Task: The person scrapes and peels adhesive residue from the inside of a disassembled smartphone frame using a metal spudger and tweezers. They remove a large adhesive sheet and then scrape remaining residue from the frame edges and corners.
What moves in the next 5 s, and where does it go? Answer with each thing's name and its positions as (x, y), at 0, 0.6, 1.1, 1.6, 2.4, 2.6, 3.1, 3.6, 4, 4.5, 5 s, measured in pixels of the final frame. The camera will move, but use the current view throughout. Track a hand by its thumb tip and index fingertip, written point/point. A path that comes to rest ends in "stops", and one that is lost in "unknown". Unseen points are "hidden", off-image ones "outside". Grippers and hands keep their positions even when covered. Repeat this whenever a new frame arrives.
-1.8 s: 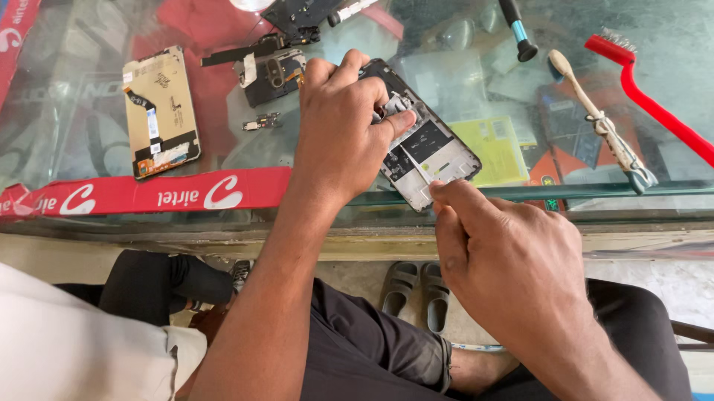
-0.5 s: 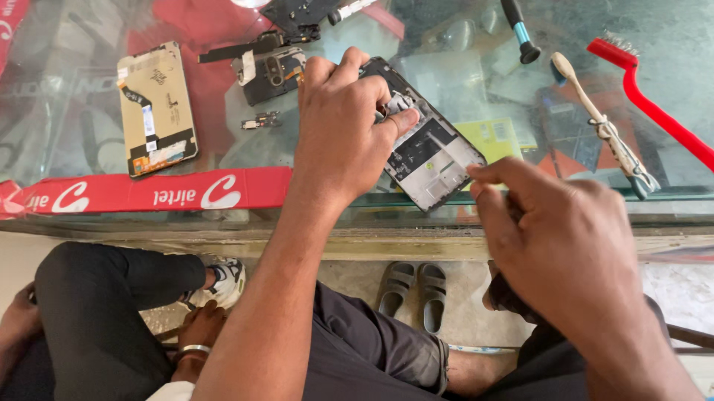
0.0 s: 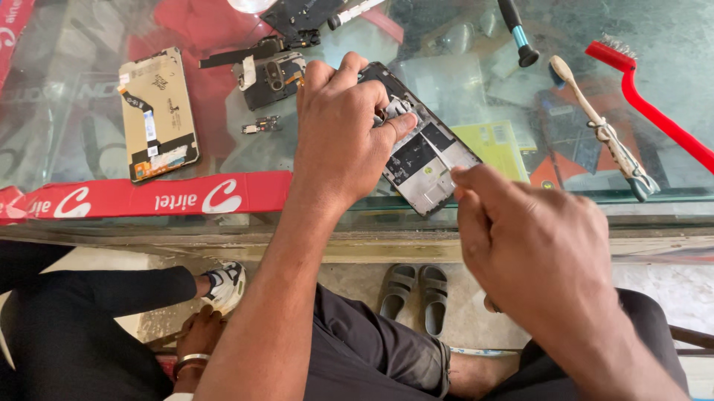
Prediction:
metal tweezers: (448, 167) (437, 181) (440, 181) (435, 190) (441, 182) (433, 182) (422, 208) (434, 181) (425, 195) (418, 207) (451, 176)
right hand: (471, 198)/(466, 191) (459, 206)/(452, 199) (462, 205)/(453, 204) (461, 201)/(453, 191) (456, 197)/(448, 195) (458, 198)/(458, 194) (442, 208)/(434, 198) (448, 197)/(446, 188) (446, 215)/(441, 207) (447, 217)/(437, 219) (471, 186)/(458, 187)

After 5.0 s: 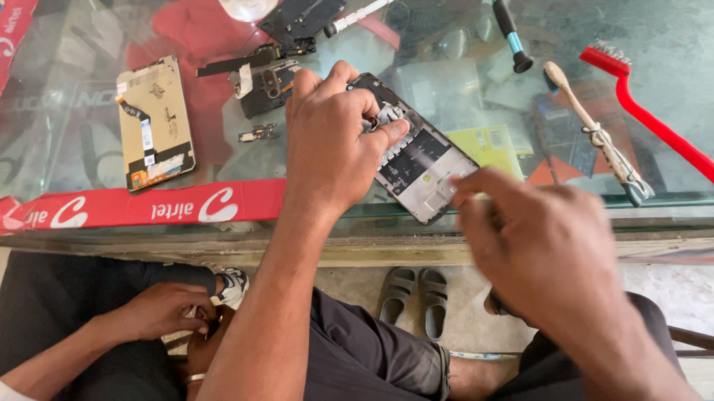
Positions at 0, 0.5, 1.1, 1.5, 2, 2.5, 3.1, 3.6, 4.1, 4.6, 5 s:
smartphone frame: (416, 150) (414, 151) (415, 152) (412, 155) (408, 151) (410, 147) (389, 103) (413, 164) (418, 147) (415, 143) (411, 142)
metal tweezers: (448, 182) (465, 171) (436, 186) (496, 129) (495, 135) stops
black and silver adhesive sheet: (389, 117) (388, 115) (385, 116) (383, 116) (393, 115) (406, 136) hidden hidden hidden hidden (410, 123)
left hand: (406, 128)/(375, 124) (403, 127)/(374, 127) (400, 127)/(370, 130) (400, 126)/(372, 123) (406, 126)/(379, 113) (424, 144)/(400, 118) (407, 145)/(399, 135) (433, 104)/(389, 121) (419, 81)/(390, 94) (424, 72)/(398, 82) (424, 64)/(401, 73)
right hand: (468, 191)/(456, 191) (478, 181)/(476, 172) (460, 209)/(457, 202) (504, 139)/(501, 126) (405, 234)/(412, 177) (399, 226)/(407, 186) (397, 222)/(411, 194) (392, 221)/(396, 184) (394, 208)/(399, 177) stops

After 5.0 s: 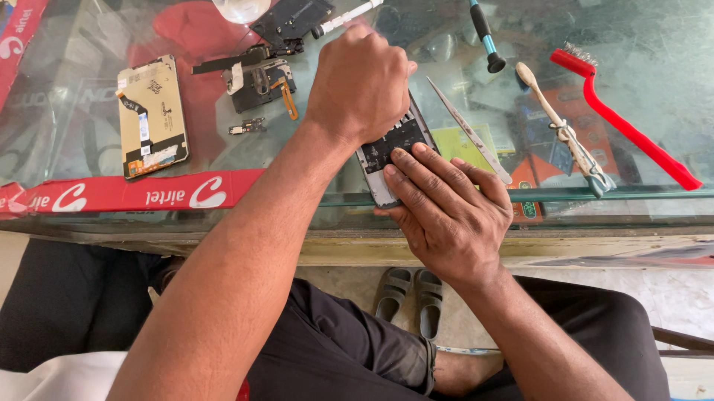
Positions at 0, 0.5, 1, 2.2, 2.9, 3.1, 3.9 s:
smartphone frame: (396, 139) (394, 138) (396, 137) (412, 152) (410, 148) stops
black and silver adhesive sheet: (399, 123) (399, 122) (401, 119) (399, 111) (397, 100) stops
left hand: (412, 66)/(391, 75) (416, 57)/(396, 68) (426, 51)/(402, 64) (470, 215)/(434, 183) stops
right hand: (379, 202)/(387, 170) (385, 204)/(395, 172) (391, 199)/(398, 171) (383, 140)/(401, 111) (384, 126)/(410, 101) (380, 125)/(407, 100) (373, 123)/(365, 77)

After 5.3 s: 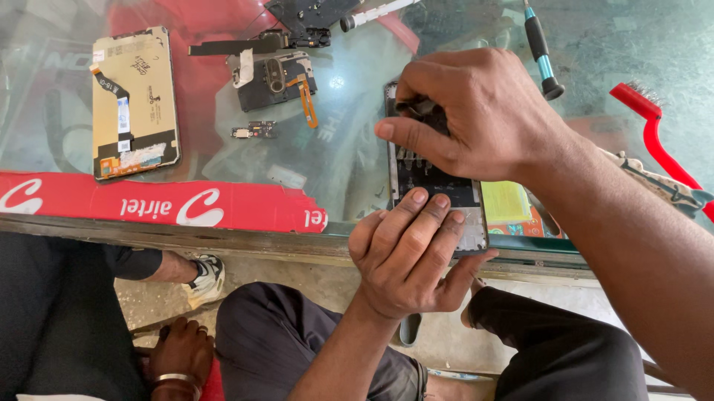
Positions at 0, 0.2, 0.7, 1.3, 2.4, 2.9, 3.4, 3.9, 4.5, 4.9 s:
black and silver adhesive sheet: (419, 110) (416, 151) (417, 152) (418, 152) (431, 150) (433, 137) (434, 130) (435, 133) (420, 134) (414, 164)
cream and teal toothbrush: (636, 173) (636, 173) (631, 169) (622, 164) (631, 165) stops
left hand: (488, 251)/(459, 215) (487, 251)/(463, 212) (476, 247)/(463, 219) (478, 248)/(460, 217) (483, 252)/(461, 222) (483, 252)/(461, 222) (484, 255)/(462, 225) (481, 267)/(459, 232) (477, 258)/(456, 227) (476, 257)/(456, 226)
right hand: (389, 130)/(412, 104) (378, 108)/(418, 110) (373, 106)/(410, 96) (380, 92)/(414, 103) (399, 81)/(426, 96) (387, 69)/(424, 84) (376, 64)/(428, 75) (414, 112)/(430, 80) (382, 110)/(388, 99) (356, 129)/(416, 104)

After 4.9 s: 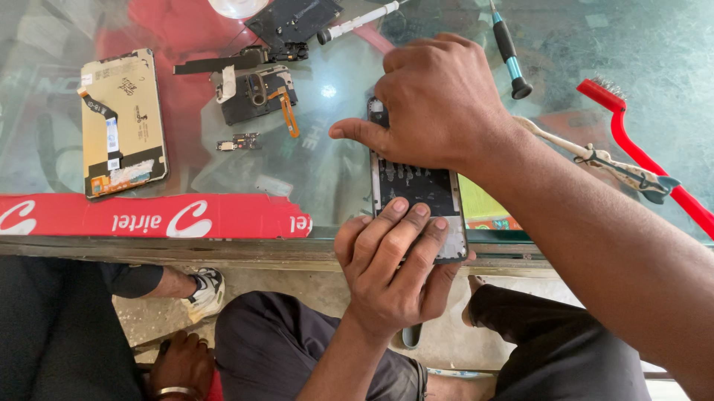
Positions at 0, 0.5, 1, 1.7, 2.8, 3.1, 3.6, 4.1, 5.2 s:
smartphone frame: (416, 180) (416, 178) (416, 177) (414, 176) (419, 188) (415, 189) (406, 202) (410, 193) (409, 193)
black and silver adhesive sheet: (399, 167) (397, 163) (398, 160) (399, 151) (411, 130) (411, 130) (405, 155) (402, 171) (402, 148)
left hand: (465, 254)/(444, 225) (465, 247)/(442, 219) (464, 247)/(444, 218) (463, 249)/(441, 218) (472, 277)/(442, 231) (475, 287)/(430, 208) (474, 120)/(423, 117) (450, 101)/(425, 104) (472, 79)/(415, 89)
right hand: (341, 136)/(399, 109) (348, 112)/(386, 107) (362, 100)/(394, 110) (372, 93)/(388, 103) outside (527, 297)/(495, 200) (391, 278)/(395, 237) (407, 270)/(409, 235) (412, 273)/(412, 244)

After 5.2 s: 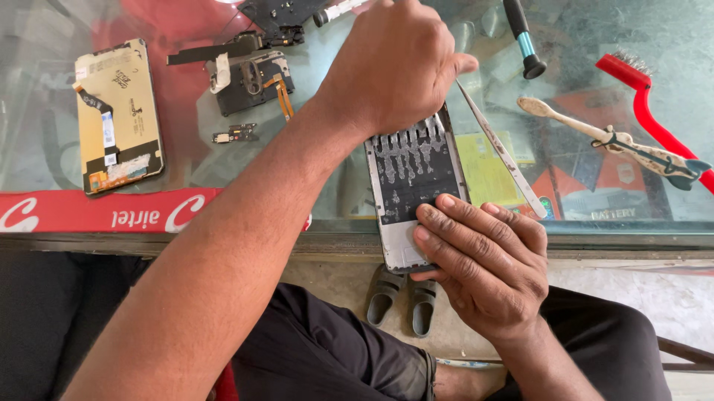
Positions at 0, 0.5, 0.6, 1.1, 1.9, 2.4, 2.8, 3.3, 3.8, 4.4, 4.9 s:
smartphone frame: (415, 182) (429, 218) (471, 253) (450, 252) (449, 237) (451, 235) (465, 254) (450, 260) (427, 243) (383, 218) (376, 212)
black and silver adhesive sheet: (408, 135) (433, 162) (438, 169) (473, 208) (464, 182) (466, 177) (461, 182) (449, 172) (459, 164) (440, 196) (413, 179)
left hand: (481, 59)/(421, 72) (506, 118)/(425, 141) (543, 132)/(448, 167) (499, 104)/(438, 155) (508, 91)/(442, 139) (506, 88)/(441, 136) (489, 116)/(442, 143) (436, 226)/(415, 153) (423, 216)/(391, 136) (336, 122)/(388, 65) (314, 115)/(385, 63)
right hand: (419, 264)/(418, 235) (530, 268)/(513, 170) (536, 258)/(475, 191) (467, 245)/(398, 260) (465, 256)/(405, 242) (466, 259)/(407, 240) (509, 256)/(410, 254) (509, 254)/(440, 233) (430, 217)/(458, 139) (456, 188)/(511, 154) (363, 185)/(381, 151)

